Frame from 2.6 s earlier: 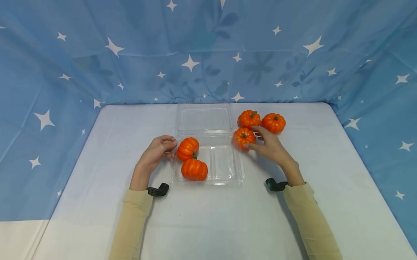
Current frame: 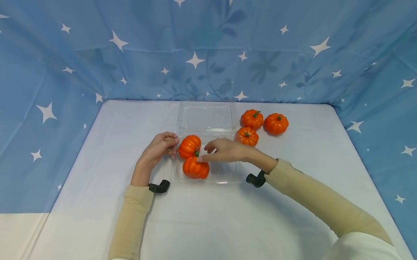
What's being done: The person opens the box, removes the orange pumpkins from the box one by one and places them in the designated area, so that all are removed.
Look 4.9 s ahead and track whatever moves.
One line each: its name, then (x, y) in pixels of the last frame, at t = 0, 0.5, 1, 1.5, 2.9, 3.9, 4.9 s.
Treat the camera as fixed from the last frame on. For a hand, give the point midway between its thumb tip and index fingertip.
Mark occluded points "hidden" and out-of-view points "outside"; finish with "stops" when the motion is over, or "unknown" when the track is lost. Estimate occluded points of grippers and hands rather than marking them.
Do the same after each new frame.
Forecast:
small orange pumpkin: (195, 168) (196, 169) (196, 169) (199, 168) (219, 165) (240, 156) (272, 146)
right hand: (205, 156) (199, 163) (201, 169) (200, 169) (222, 165) (244, 159) (275, 149)

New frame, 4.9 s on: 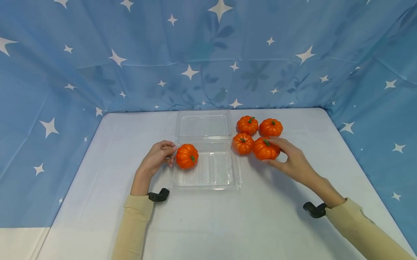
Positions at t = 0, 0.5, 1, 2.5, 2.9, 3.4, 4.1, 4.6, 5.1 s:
right hand: (270, 152) (273, 151) (271, 150) (231, 137) (209, 141) (193, 153) (185, 161) (184, 161) (187, 161)

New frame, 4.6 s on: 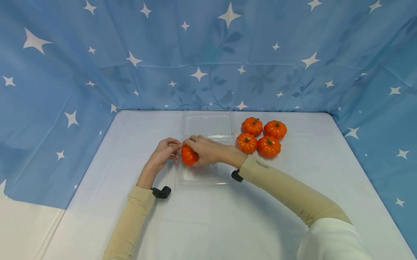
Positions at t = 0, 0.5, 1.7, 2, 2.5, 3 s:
small orange pumpkin: (191, 155) (195, 154) (218, 151) (230, 148) (251, 148) (255, 160)
right hand: (190, 156) (193, 157) (217, 152) (230, 149) (251, 149) (256, 159)

